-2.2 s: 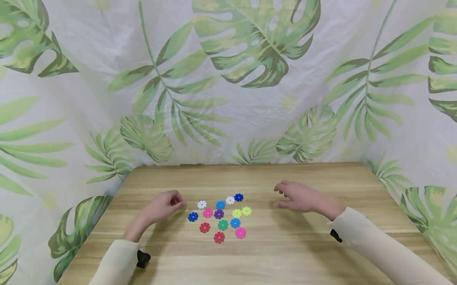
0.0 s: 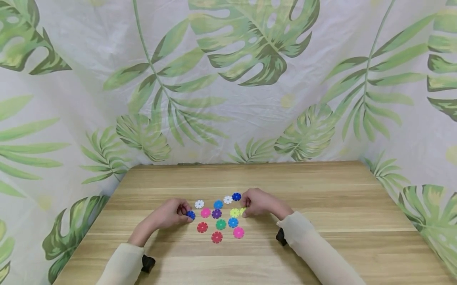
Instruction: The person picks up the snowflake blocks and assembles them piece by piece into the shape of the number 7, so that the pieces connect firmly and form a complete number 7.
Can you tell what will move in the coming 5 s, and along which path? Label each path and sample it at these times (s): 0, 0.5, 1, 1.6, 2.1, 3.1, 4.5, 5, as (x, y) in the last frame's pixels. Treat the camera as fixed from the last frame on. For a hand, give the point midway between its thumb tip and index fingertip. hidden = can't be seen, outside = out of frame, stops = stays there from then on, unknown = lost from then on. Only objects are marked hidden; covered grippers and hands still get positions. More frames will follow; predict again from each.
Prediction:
dark blue snowflake block: (191, 215) (202, 211) (223, 209) (238, 210) (241, 213) (244, 210) stops
yellow snowflake block: (243, 211) (246, 214) (241, 207) (246, 208) (248, 210) (251, 208) stops
white snowflake block: (199, 204) (199, 204) (199, 204) (199, 204) (199, 204) hidden (200, 203) (225, 207)
left hand: (184, 216) (192, 208) (213, 207) (228, 207) (231, 210) (213, 200) (192, 203) (215, 205)
right hand: (235, 211) (238, 211) (234, 205) (240, 208) (241, 211) (244, 209) stops

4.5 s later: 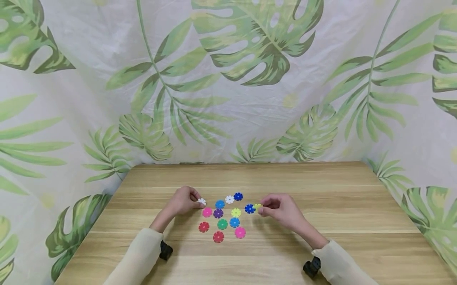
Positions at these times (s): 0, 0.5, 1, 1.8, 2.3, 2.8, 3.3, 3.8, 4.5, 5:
white snowflake block: (202, 203) (227, 207) (238, 211) (238, 211) (238, 212) (239, 211) (239, 212) (241, 211) (240, 206) (240, 206)
left hand: (194, 202) (217, 205) (228, 209) (229, 209) (229, 211) (232, 210) (232, 211) (232, 209) (219, 209) (198, 224)

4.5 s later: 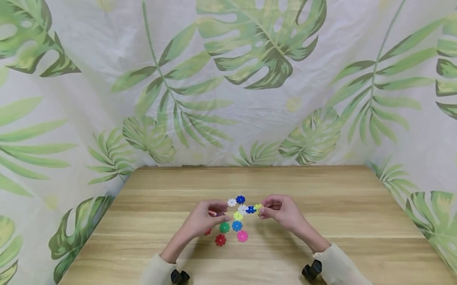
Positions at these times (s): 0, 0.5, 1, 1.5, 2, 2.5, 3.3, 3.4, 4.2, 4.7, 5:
red snowflake block: (208, 232) (208, 232) (206, 230) (206, 232) (207, 230) (221, 217) (234, 209) stops
left hand: (221, 211) (200, 226) (200, 229) (198, 232) (199, 226) (212, 213) (224, 206) stops

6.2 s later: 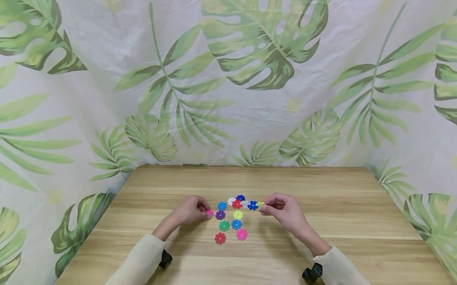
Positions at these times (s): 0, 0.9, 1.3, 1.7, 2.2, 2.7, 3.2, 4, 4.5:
yellow snowflake block: (261, 204) (259, 205) (260, 205) (261, 203) (262, 202) (262, 203) (262, 204) (261, 206) (258, 216)
pink snowflake block: (210, 213) (211, 207) (217, 201) (225, 200) (228, 201) (229, 201) stops
left hand: (202, 213) (203, 209) (213, 202) (218, 200) (221, 200) (221, 200) (223, 202) (223, 201) (224, 198)
right hand: (253, 206) (252, 206) (252, 205) (253, 204) (254, 203) (255, 203) (254, 204) (254, 206) (251, 215)

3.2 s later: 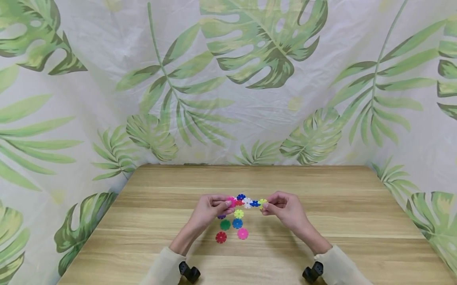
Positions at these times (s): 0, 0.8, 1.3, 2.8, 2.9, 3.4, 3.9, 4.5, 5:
yellow snowflake block: (263, 203) (261, 205) (259, 216) (263, 213) (263, 213) (262, 212) (261, 211) (259, 208) (259, 208)
white snowflake block: (247, 203) (246, 204) (246, 207) (258, 198) (258, 198) (260, 196) (259, 195) stops
red snowflake block: (239, 203) (238, 203) (239, 204) (254, 191) (255, 191) (258, 189) stops
pink snowflake block: (231, 202) (231, 202) (232, 200) (250, 184) (252, 184) (256, 182) stops
red snowflake block: (221, 237) (221, 237) (221, 237) (223, 236) (223, 236) (223, 237) (227, 222) (245, 209) (249, 208)
left hand: (223, 201) (223, 200) (224, 197) (216, 237) (216, 237) (215, 238) (222, 223) (235, 208) (239, 207)
right hand: (255, 204) (254, 206) (251, 215) (258, 211) (257, 210) (257, 211) (256, 210) (254, 206) (254, 205)

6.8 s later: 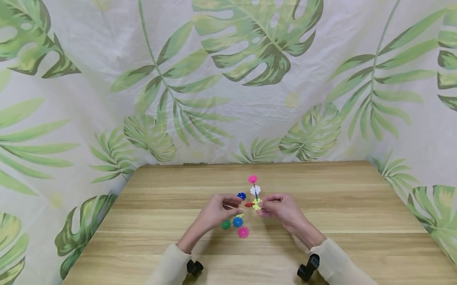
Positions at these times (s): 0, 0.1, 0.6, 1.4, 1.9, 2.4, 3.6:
purple snowflake block: (222, 213) (222, 213) (222, 213) (222, 215) (231, 207) (241, 207) (243, 206)
left hand: (234, 205) (226, 203) (216, 210) (214, 215) (221, 205) (230, 206) (232, 205)

